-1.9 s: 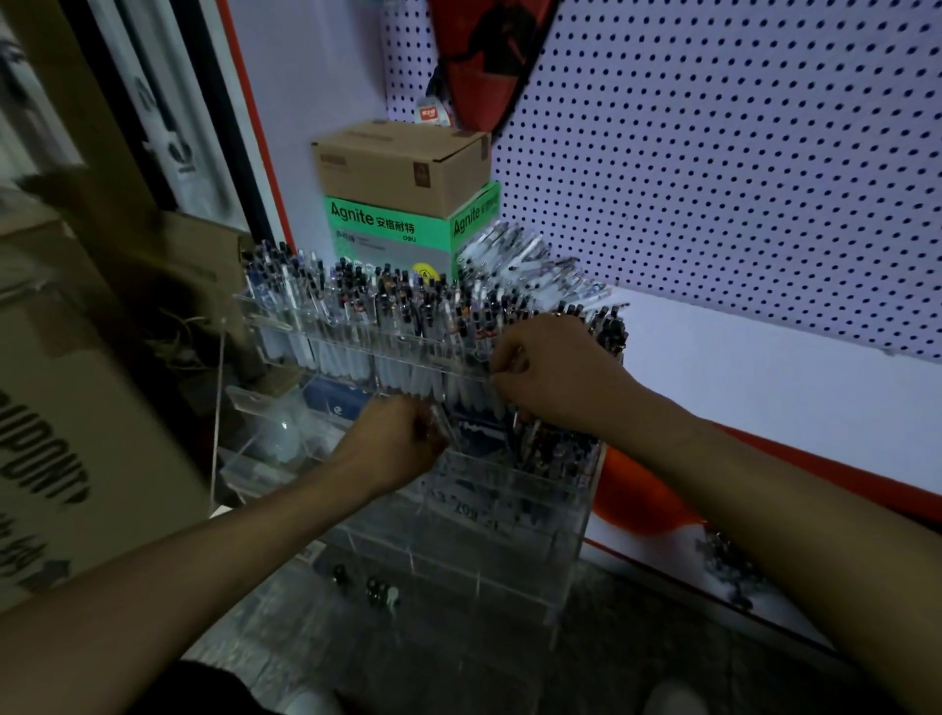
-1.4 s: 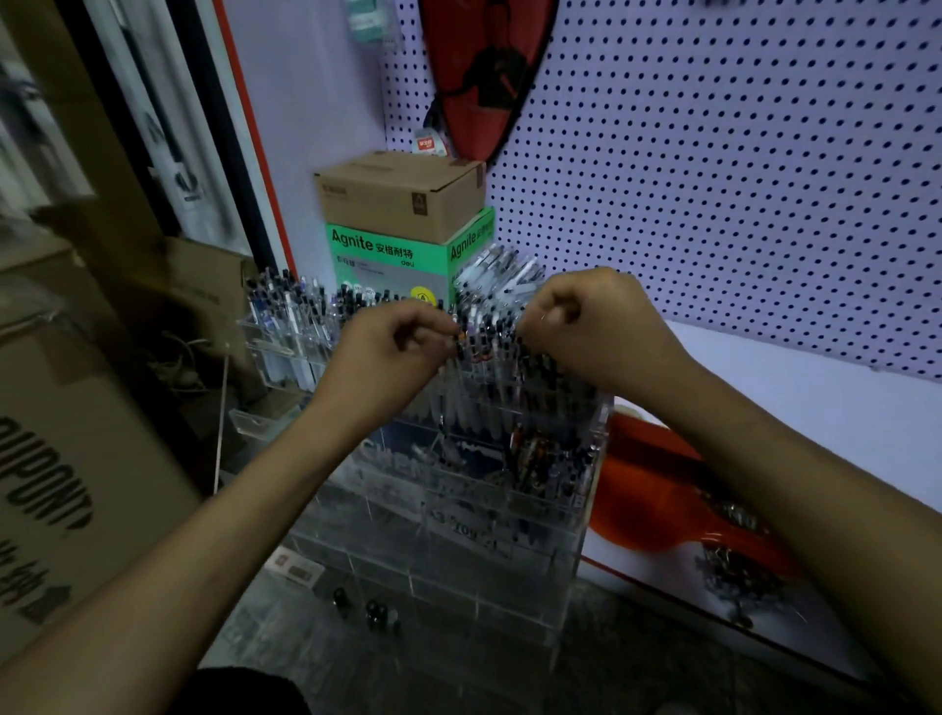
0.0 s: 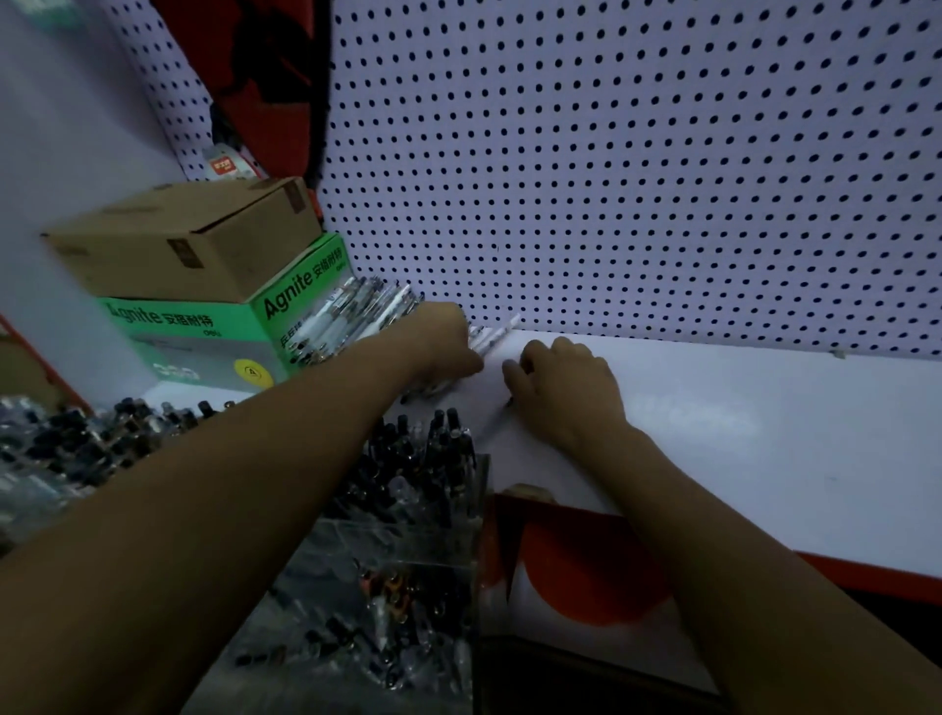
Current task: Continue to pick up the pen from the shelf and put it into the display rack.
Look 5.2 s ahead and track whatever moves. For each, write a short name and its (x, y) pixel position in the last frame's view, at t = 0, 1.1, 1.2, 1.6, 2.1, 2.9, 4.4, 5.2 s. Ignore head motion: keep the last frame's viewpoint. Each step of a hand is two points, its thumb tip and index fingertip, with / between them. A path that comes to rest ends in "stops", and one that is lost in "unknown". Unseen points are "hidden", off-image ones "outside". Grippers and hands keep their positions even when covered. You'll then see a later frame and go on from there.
white pen: hidden (453, 348) (447, 324) (335, 254) (171, 587) (242, 610) hidden hidden
clear pen with dark tip: (508, 404) (530, 381) (525, 375) (437, 271) (267, 555) (289, 632) hidden hidden
left hand: (469, 359)/(447, 361) (449, 315)/(454, 327) (436, 292)/(442, 303) (335, 233)/(351, 250) (158, 537)/(126, 587) (261, 633)/(250, 559) (196, 453)/(200, 426) (442, 346)/(445, 359)
right hand: (510, 361)/(531, 370) (531, 368)/(534, 398) (530, 361)/(539, 385) (432, 230)/(427, 278) (248, 474)/(325, 495) (276, 581)/(285, 567) (398, 411)/(376, 421) (501, 372)/(472, 340)

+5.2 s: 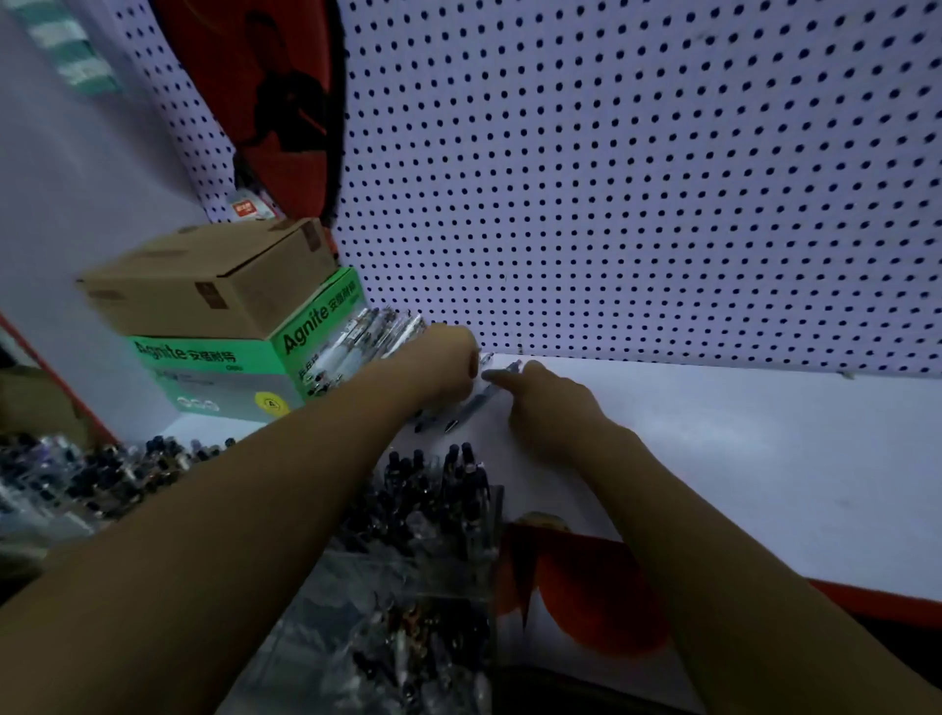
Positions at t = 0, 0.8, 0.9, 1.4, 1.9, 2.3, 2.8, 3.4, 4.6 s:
clear white pen: hidden hidden hidden (489, 369) (456, 325) (231, 338) (240, 633) hidden hidden
clear pen with blue clip: (480, 398) (533, 387) (532, 388) (536, 384) (525, 379) (349, 340) (263, 564) hidden hidden
left hand: (454, 373)/(459, 386) (459, 387)/(455, 384) (463, 387)/(465, 381) (481, 373)/(458, 381) (457, 312)/(453, 327) (245, 341)/(253, 367) (234, 605)/(224, 617) (263, 633)/(276, 630) (352, 366)/(335, 356)
right hand: (513, 397)/(484, 366) (545, 390)/(543, 384) (544, 389)/(543, 386) (549, 393)/(562, 403) (526, 360)/(530, 379) (343, 314)/(368, 221) (247, 533)/(264, 509) (308, 577)/(309, 572) (364, 387)/(375, 343)

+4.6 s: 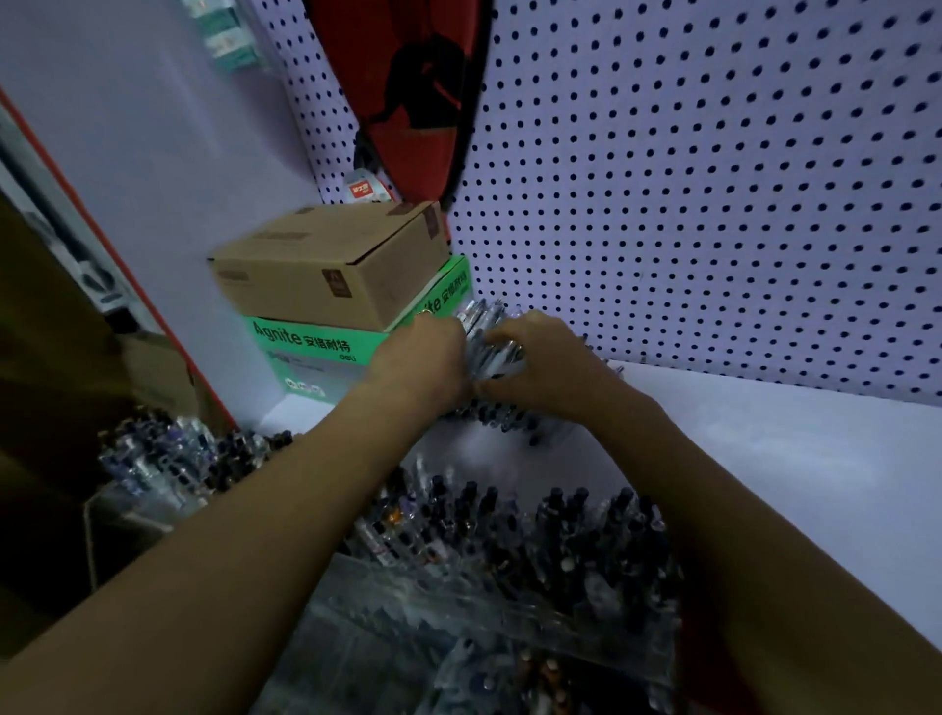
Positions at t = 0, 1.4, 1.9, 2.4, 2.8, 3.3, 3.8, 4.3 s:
clear pen with black tip: hidden (437, 289) (403, 299) (224, 430) (316, 564) (371, 640) (389, 664) hidden
translucent pen: hidden (533, 308) (522, 280) (419, 397) (386, 555) (383, 643) (388, 672) hidden
left hand: (462, 367)/(445, 354) (463, 326)/(449, 315) (385, 300)/(410, 285) (299, 508)/(319, 478) (322, 629)/(324, 640) (373, 650)/(363, 663) (370, 690)/(376, 692) (345, 696)/(358, 693)
right hand: (474, 390)/(485, 342) (538, 292)/(528, 316) (523, 266)/(514, 263) (400, 445)/(424, 384) (350, 531)/(404, 531) (363, 624)/(394, 612) (371, 632)/(392, 603) (416, 633)/(415, 623)

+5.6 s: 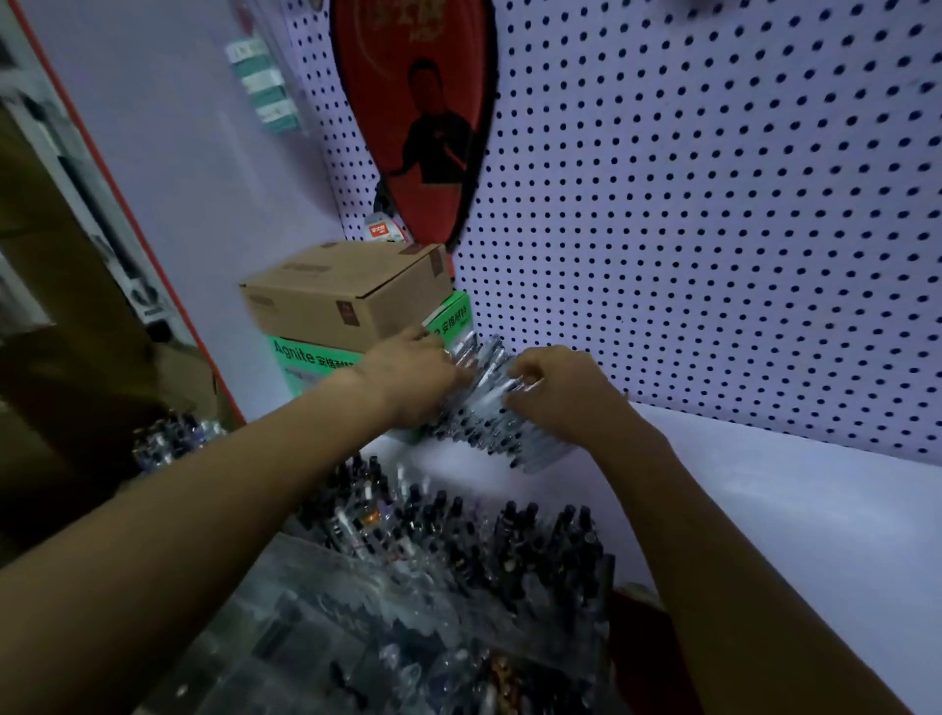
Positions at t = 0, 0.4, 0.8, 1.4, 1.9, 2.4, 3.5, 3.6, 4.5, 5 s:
clear pen with dark clip: hidden hidden hidden (456, 303) (319, 348) (249, 568) (362, 647) (364, 650) hidden hidden
white pen: hidden hidden (486, 365) (520, 309) (440, 322) (344, 525) (396, 652) (388, 660) hidden hidden
left hand: (438, 394)/(475, 373) (441, 362)/(454, 350) (448, 357)/(441, 354) (448, 328)/(435, 323) (329, 351)/(345, 354) (272, 592)/(236, 600) (364, 658)/(364, 654) (368, 667)/(362, 646) (292, 615)/(305, 592) (411, 400)/(421, 394)
right hand: (504, 394)/(508, 377) (459, 414)/(486, 394) (498, 357)/(504, 372) (536, 322)/(526, 324) (407, 354)/(419, 375) (298, 529)/(325, 594) (398, 632)/(411, 638) (392, 628)/(404, 628) (383, 626)/(377, 610) (501, 387)/(502, 391)

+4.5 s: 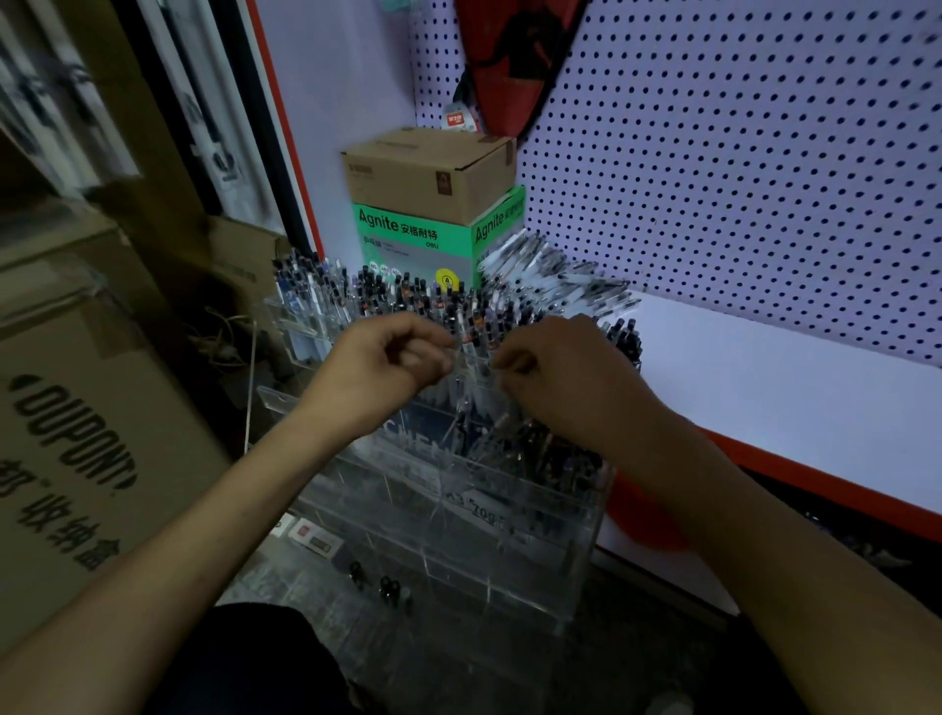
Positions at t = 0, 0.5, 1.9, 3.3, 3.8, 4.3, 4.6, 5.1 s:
clear pen with black clip: hidden hidden (539, 201) (425, 342) (450, 400) (451, 417) (448, 420) hidden
clear pen with dark top: hidden hidden (611, 255) (507, 305) (489, 366) (474, 405) (464, 412) hidden
left hand: (436, 364)/(451, 345) (507, 244)/(515, 241) (529, 234)/(517, 239) (448, 369)/(431, 368) (443, 423)/(437, 421) (442, 425)/(434, 432) (435, 430)/(425, 433) (447, 440)/(453, 402)
right hand: (500, 371)/(491, 367) (581, 236)/(581, 239) (617, 237)/(617, 259) (492, 305)/(523, 323) (482, 368)/(501, 371) (475, 392)/(471, 384) (466, 408)/(466, 410) (481, 401)/(491, 410)

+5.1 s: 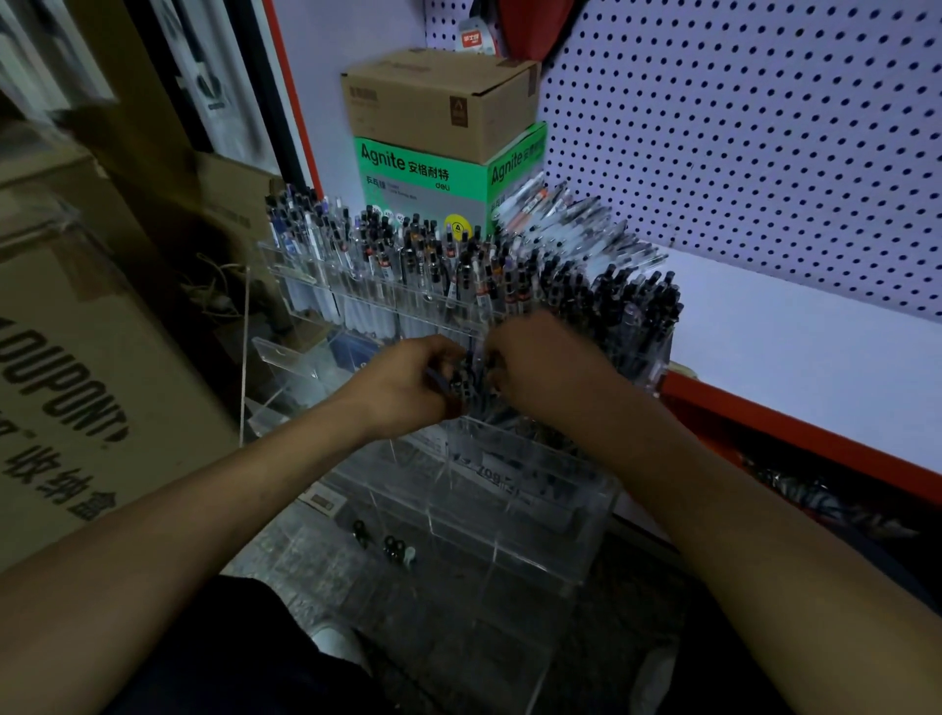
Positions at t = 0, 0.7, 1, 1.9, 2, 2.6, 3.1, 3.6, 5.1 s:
clear pen with black clip: hidden hidden hidden hidden hidden hidden hidden (552, 172) (417, 245)
clear pen with silver clip: hidden hidden hidden hidden hidden hidden hidden (600, 212) (512, 176)
left hand: (459, 403)/(465, 363) (479, 377)/(466, 388) (508, 405)/(505, 387) (496, 291)/(519, 278) (516, 239)/(532, 231) (548, 203)/(552, 208) (554, 223)/(541, 213) (546, 173)/(545, 180) (442, 289)/(435, 302)
right hand: (497, 363)/(509, 372) (525, 371)/(507, 351) (546, 359)/(528, 360) (562, 280)/(559, 263) (589, 226)/(586, 218) (609, 215)/(606, 220) (548, 254)/(569, 218) (580, 207)/(588, 205) (485, 242)/(498, 238)

